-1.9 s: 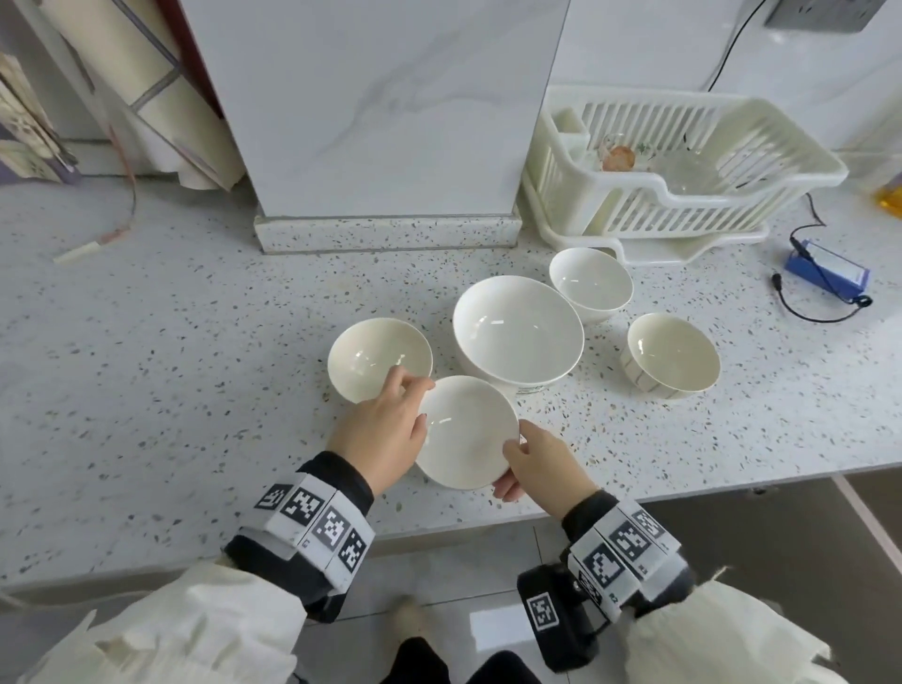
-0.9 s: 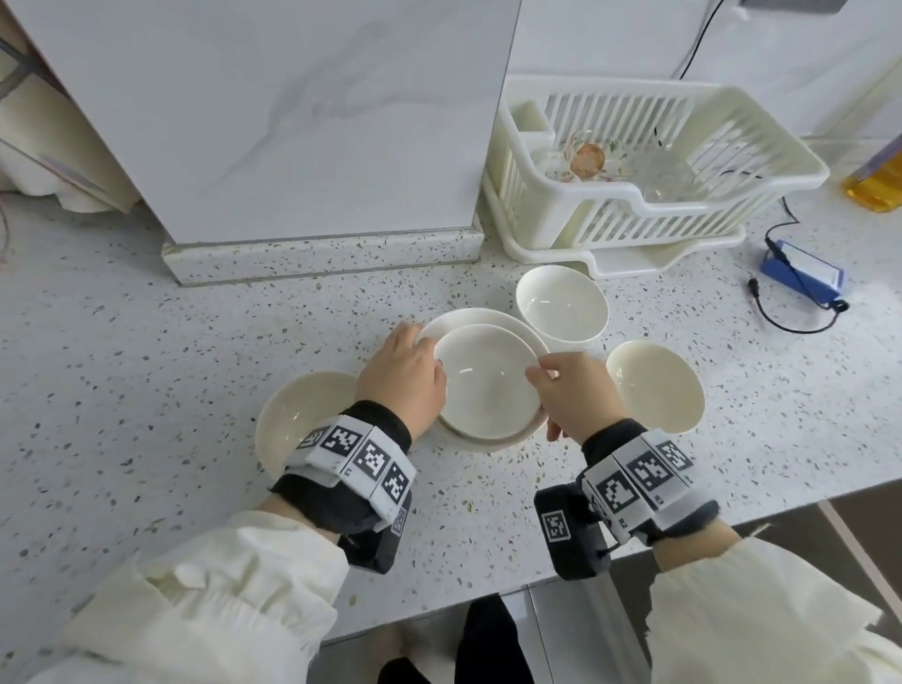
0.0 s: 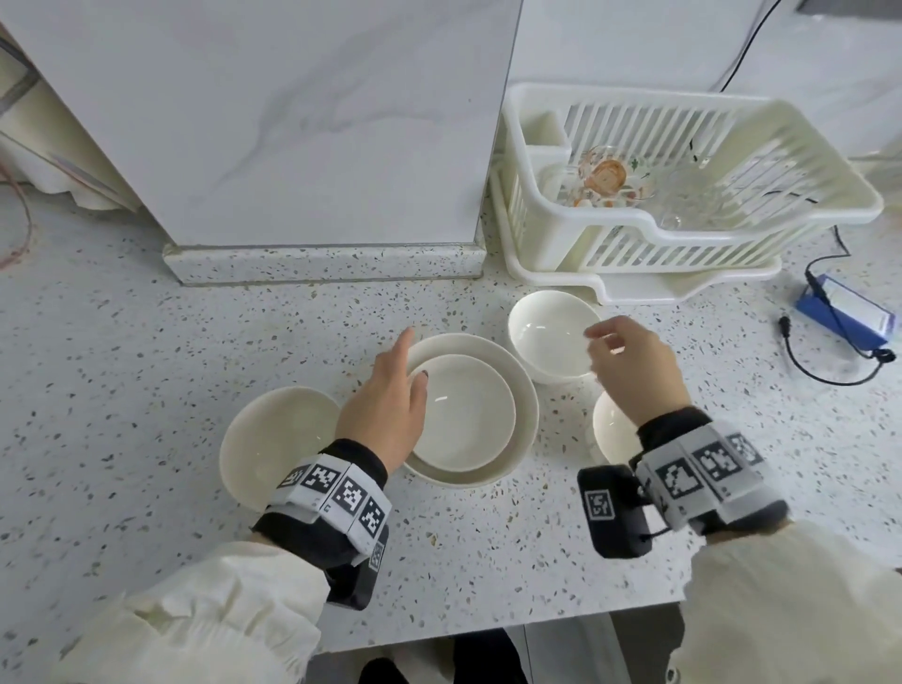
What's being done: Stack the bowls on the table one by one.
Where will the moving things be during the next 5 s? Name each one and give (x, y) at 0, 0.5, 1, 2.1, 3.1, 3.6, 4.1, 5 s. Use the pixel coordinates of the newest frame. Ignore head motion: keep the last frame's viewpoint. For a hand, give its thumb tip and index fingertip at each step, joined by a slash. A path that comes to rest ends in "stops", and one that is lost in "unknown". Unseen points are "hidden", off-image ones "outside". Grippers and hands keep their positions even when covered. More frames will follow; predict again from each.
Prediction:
small white bowl: (554, 336) (551, 334) (498, 356) (461, 401) (453, 451) stops
cream striped bowl: (615, 426) (615, 426) (615, 426) (615, 426) (625, 422) (483, 392) (456, 406) (434, 424)
left hand: (424, 369)/(416, 324) (404, 355)/(408, 350) (413, 350)/(415, 332) (407, 383)/(415, 370) (417, 392)/(411, 380) (410, 377)/(425, 369) (399, 385)/(424, 369) (249, 442)/(243, 418)
right hand: (596, 338)/(584, 329) (581, 354)/(578, 351) (555, 350)/(534, 357) (513, 388)/(502, 399) (650, 462)/(634, 444) (542, 379)/(517, 400) (521, 382)/(507, 362) (486, 408)/(503, 377)

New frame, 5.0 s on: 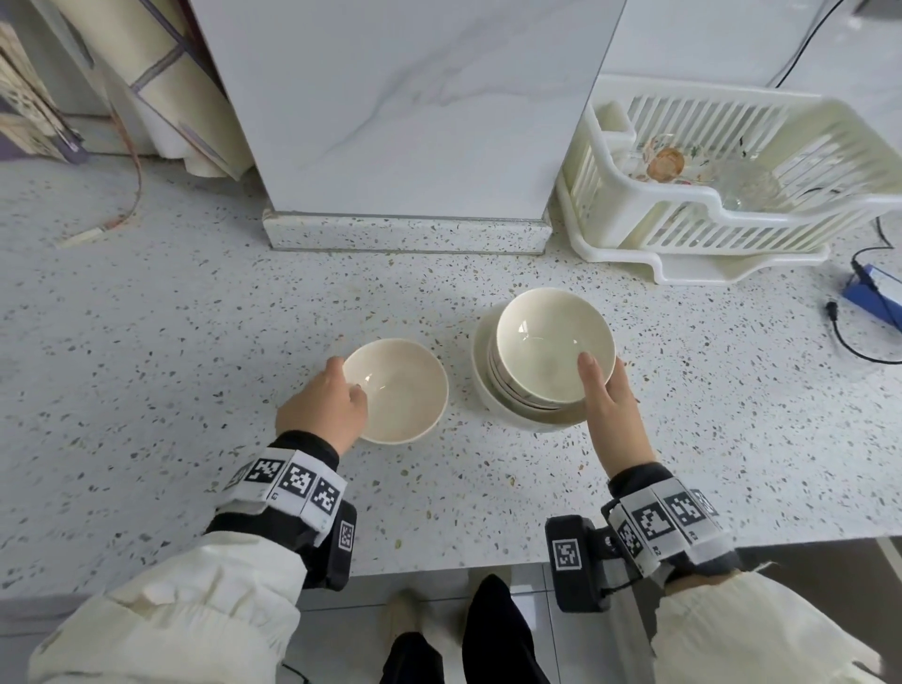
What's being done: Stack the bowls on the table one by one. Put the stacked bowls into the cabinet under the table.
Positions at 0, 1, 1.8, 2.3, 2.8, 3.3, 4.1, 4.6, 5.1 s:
large white bowl: (519, 415) (519, 415) (519, 415) (519, 415) (519, 415) (519, 415) (540, 419) (566, 465) outside
cream striped bowl: (554, 347) (567, 379) (567, 379) (567, 379) (567, 379) (567, 379) (560, 393) (601, 462) (637, 548)
cream striped bowl: (395, 391) (569, 314) (562, 331) (561, 329) (563, 325) (564, 332) (565, 338) (619, 396) outside
left hand: (351, 381)/(340, 363) (509, 297)/(513, 316) (523, 297)/(508, 348) (509, 293)/(520, 318) (505, 289)/(490, 336) (508, 298)/(510, 333) (522, 295)/(531, 320) (555, 342)/(577, 379) outside/(853, 640)
right hand: (582, 348)/(583, 332) (621, 332)/(591, 310) (622, 317)/(592, 301) (615, 310)/(583, 300) (613, 302)/(638, 349) (613, 310)/(630, 358) (612, 319)/(578, 326) (657, 384)/(616, 376) outside/(871, 603)

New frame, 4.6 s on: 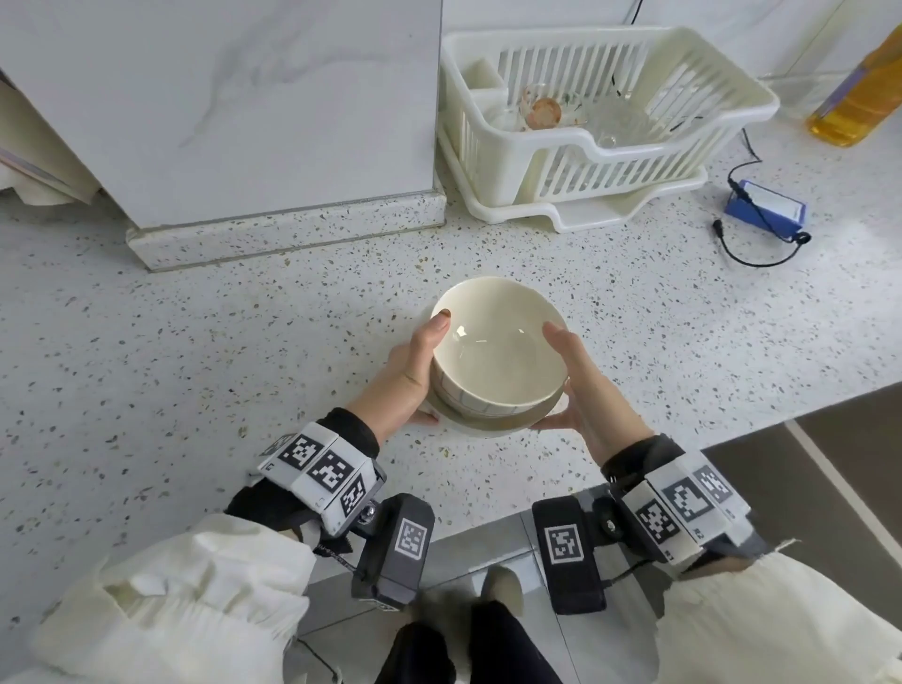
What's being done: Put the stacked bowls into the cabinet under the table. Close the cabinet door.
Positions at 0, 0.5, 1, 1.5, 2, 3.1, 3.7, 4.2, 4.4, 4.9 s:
shallow white bowl: hidden hidden hidden hidden (574, 454) (570, 435) (578, 442) hidden hidden hidden
large white bowl: (490, 424) (741, 609) outside (616, 551) (573, 461) (568, 440) (578, 436) stops
small white bowl: hidden hidden hidden hidden (575, 451) (570, 431) (578, 439) hidden hidden hidden
cream striped bowl: (492, 412) (568, 488) (609, 530) (635, 556) (585, 456) (578, 434) (588, 437) stops
cream striped bowl: (498, 343) outside outside (658, 536) (599, 443) (593, 434) (615, 443) stops
cabinet door: (789, 501) (789, 501) (789, 501) (789, 501) (789, 501) (789, 501) (789, 501) (789, 501) (696, 500) (689, 519)
left hand: (442, 305)/(471, 337) (782, 508)/(753, 518) (769, 637)/(746, 642) (592, 486)/(590, 492) (567, 406)/(549, 397) (576, 428)/(553, 387) (579, 449)/(543, 410) (690, 521)/(690, 498) (684, 531)/(681, 476) (587, 561)/(567, 491)
right hand: (547, 325)/(516, 327) (830, 508)/(770, 481) (825, 648)/(778, 622) (655, 500)/(640, 501) (608, 413)/(596, 415) (580, 429)/(600, 391) (606, 454)/(619, 426) (793, 538)/(771, 520) (883, 570)/(885, 523) (896, 638)/(890, 609)

